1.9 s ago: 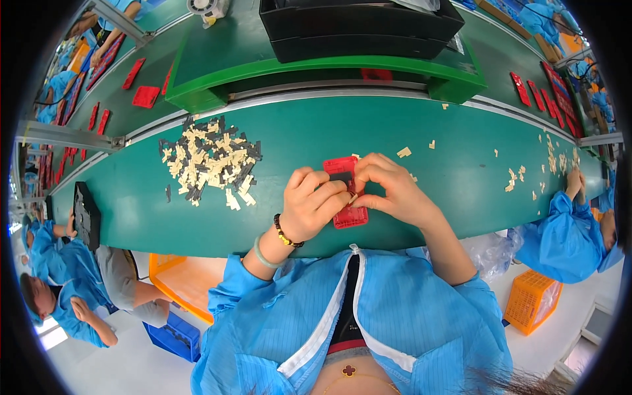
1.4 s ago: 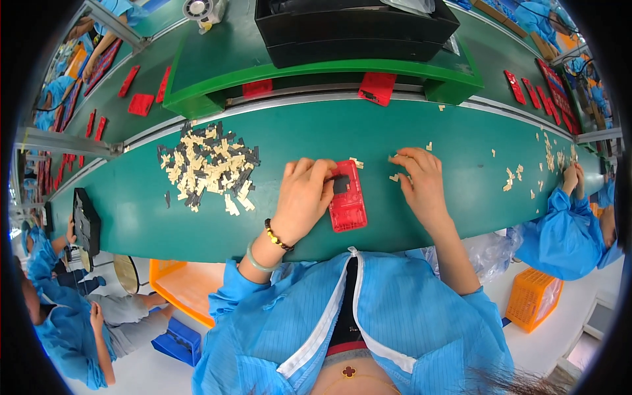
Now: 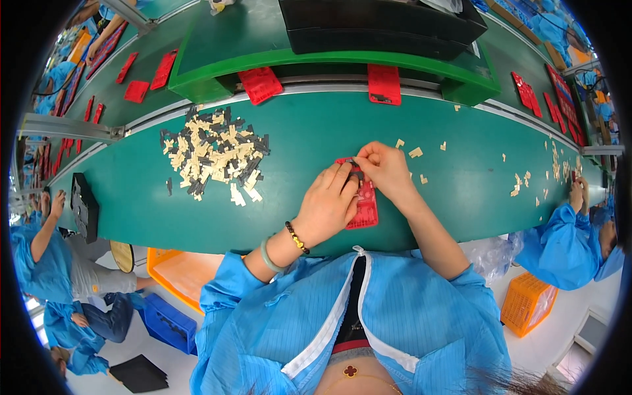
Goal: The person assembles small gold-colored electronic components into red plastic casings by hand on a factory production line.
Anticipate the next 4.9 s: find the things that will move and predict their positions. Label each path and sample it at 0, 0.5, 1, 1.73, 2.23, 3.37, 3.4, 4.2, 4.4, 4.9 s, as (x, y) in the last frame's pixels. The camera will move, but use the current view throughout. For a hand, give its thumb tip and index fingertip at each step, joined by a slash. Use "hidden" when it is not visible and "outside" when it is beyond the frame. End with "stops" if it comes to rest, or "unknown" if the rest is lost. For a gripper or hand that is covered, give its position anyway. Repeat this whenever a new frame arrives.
red plastic casing: (358, 194) (359, 190) (361, 192) (346, 71) hidden hidden hidden hidden hidden hidden
red plastic casing: hidden hidden hidden hidden (518, 93) (442, 148) (425, 156) (369, 183) stops
small black adhesive component: hidden hidden hidden hidden hidden (239, 138) (239, 136) (353, 159) (354, 171) (388, 227)
left hand: (353, 197)/(355, 176) (354, 192)/(358, 167) (359, 181)/(362, 157) (303, 88)/(297, 61) (330, 90)/(329, 64) (237, 137)/(235, 137) (235, 137)/(234, 136) (340, 162)/(339, 157) (351, 178)/(352, 175) (378, 224)/(379, 221)
right hand: (358, 159)/(362, 158) (372, 181)/(374, 171) (365, 227)/(364, 215) (358, 109)/(360, 81) (502, 105)/(510, 86) (445, 177)/(443, 170) (423, 191)/(419, 186) (363, 164)/(368, 135) (366, 169)/(371, 154) (404, 161)/(405, 157)

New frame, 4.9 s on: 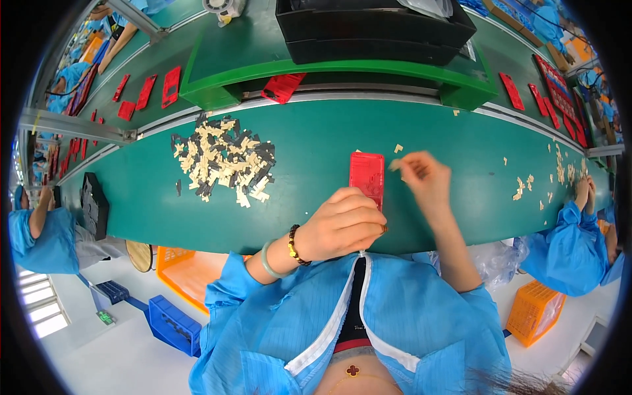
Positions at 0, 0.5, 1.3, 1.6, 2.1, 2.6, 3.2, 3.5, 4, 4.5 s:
red plastic casing: (366, 184) (366, 184) (366, 184) (364, 192) (364, 194) (364, 193) (364, 194) (365, 195) (363, 195) (355, 94)
red plastic casing: (282, 87) (282, 87) (282, 87) (282, 87) (282, 87) (282, 87) (282, 87) (282, 87) (282, 87) (267, 84)
small black adhesive component: (383, 229) (369, 193) (376, 142) (367, 166) (360, 164) (361, 166) (357, 164) (362, 168) hidden hidden
left hand: (374, 226)/(374, 223) (363, 196)/(364, 190) (362, 188)/(364, 168) (359, 211)/(362, 187) (359, 210)/(362, 188) (360, 212)/(362, 189) (360, 211)/(361, 186) (364, 208)/(360, 181) (367, 183)/(367, 161) (284, 120)/(274, 95)
right hand: (402, 166)/(403, 162) (371, 199)/(382, 187) (383, 150)/(387, 148) (372, 165)/(374, 168) (363, 160)/(366, 162) (365, 162)/(368, 164) (362, 161)/(365, 162) (369, 175)/(370, 168) (364, 233)/(365, 218) (356, 134)/(356, 117)

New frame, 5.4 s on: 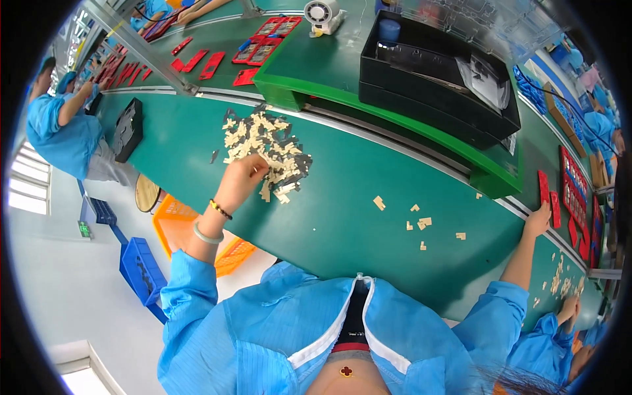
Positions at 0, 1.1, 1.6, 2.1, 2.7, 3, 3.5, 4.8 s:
red plastic casing: (544, 189) (368, 225) stops
small black adhesive component: (263, 170) (336, 217) (359, 218) (336, 240) (366, 217) (368, 220) (365, 221) (367, 245)
left hand: (265, 171)/(265, 166) (328, 210)/(335, 209) (353, 216)/(357, 215) (330, 241)/(337, 233) (365, 223)/(363, 210) (362, 227)/(363, 219) (361, 226)/(363, 222) (361, 246)/(366, 241)
right hand: (538, 209)/(545, 199) (351, 220)/(347, 215) (366, 211)/(365, 200) (368, 239)/(369, 235) (378, 218)/(379, 210) (376, 219)/(379, 212) (373, 226)/(370, 220) (367, 250)/(379, 245)

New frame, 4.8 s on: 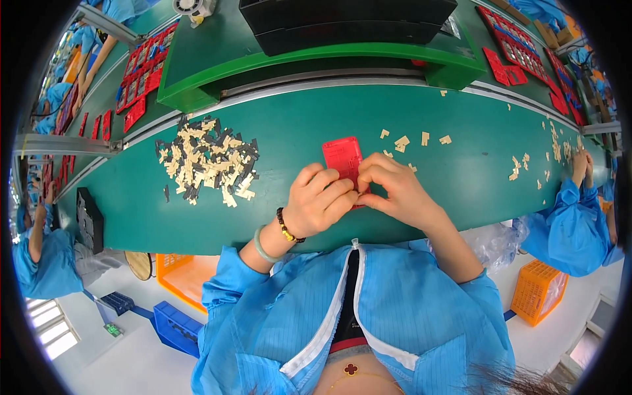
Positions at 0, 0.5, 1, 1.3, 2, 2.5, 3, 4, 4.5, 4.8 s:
small black adhesive component: (355, 196) (332, 168) (348, 132) (343, 142) (344, 144) (341, 144) (340, 152) (343, 145) stops
left hand: (350, 200)/(353, 192) (328, 169)/(333, 157) (327, 164)/(328, 145) (351, 192)/(346, 165) (351, 193)/(348, 167) (338, 167)/(330, 146) (331, 150)/(329, 150) (346, 181)/(345, 162) stops
right hand: (358, 200)/(368, 189) (393, 170)/(399, 162) (354, 140)/(357, 138) (347, 139)/(350, 143) (347, 140)/(349, 144) (347, 143)/(349, 147) (344, 155)/(349, 134) (346, 140)/(351, 141) stops

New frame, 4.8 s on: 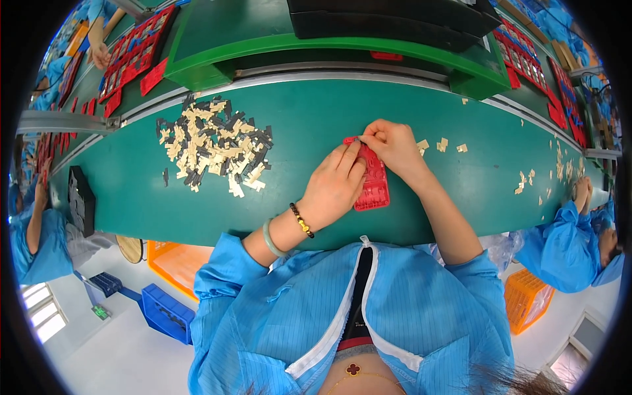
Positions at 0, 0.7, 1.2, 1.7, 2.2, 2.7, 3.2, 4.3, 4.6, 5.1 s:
red plastic casing: (368, 174) (368, 172) (365, 173) (314, 76) hidden hidden hidden hidden hidden hidden
red plastic casing: hidden hidden (513, 77) (513, 77) (513, 77) (509, 77) (495, 80) (532, 101) (539, 106) (511, 96)
left hand: (360, 178)/(362, 160) (358, 175)/(362, 157) (365, 154)/(367, 138) (287, 145)/(276, 111) (247, 151)/(246, 138) (233, 148)/(236, 143) (226, 152)/(230, 146) (256, 153)/(258, 146) (256, 158)/(260, 148) (265, 145)/(264, 140)
right hand: (363, 137)/(367, 137) (384, 153)/(387, 143) (362, 211)/(362, 199) (323, 110)/(322, 92) (428, 127)/(443, 109) (491, 100)/(497, 85) (486, 84)/(494, 88) (521, 102)/(526, 93) (527, 106)/(532, 103) (511, 108)/(515, 93)

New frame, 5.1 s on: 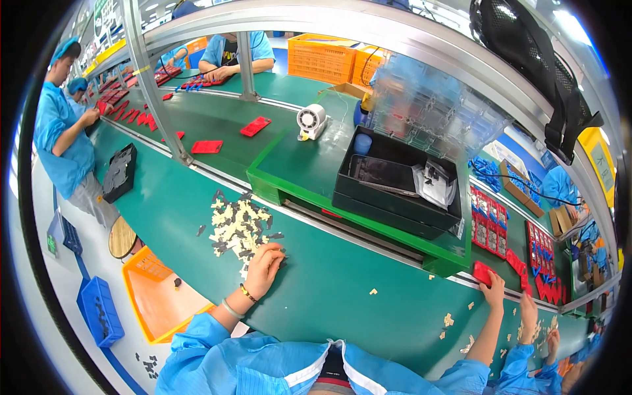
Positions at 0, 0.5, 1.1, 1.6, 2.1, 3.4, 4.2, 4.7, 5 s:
red plastic casing: (484, 274) (413, 304) (321, 321) (321, 321) (321, 321) (321, 321) (349, 329) (349, 330) hidden
small black adhesive component: (282, 251) (301, 268) (329, 293) (337, 300) (340, 325) (342, 307) (365, 309) (356, 308) (355, 308)
left hand: (279, 258)/(280, 254) (290, 260)/(292, 257) (320, 301)/(326, 297) (329, 303)/(334, 302) (333, 323)/(339, 319) (327, 313)/(337, 292) (342, 346)/(355, 322) (342, 345)/(354, 323) unknown
right hand: (482, 284)/(490, 271) (406, 320)/(413, 310) (332, 292)/(333, 281) (338, 300)/(338, 295) (344, 328)/(353, 321) (345, 312)/(352, 311) (369, 308)/(369, 311) (360, 307)/(362, 309) (359, 308)/(362, 311)

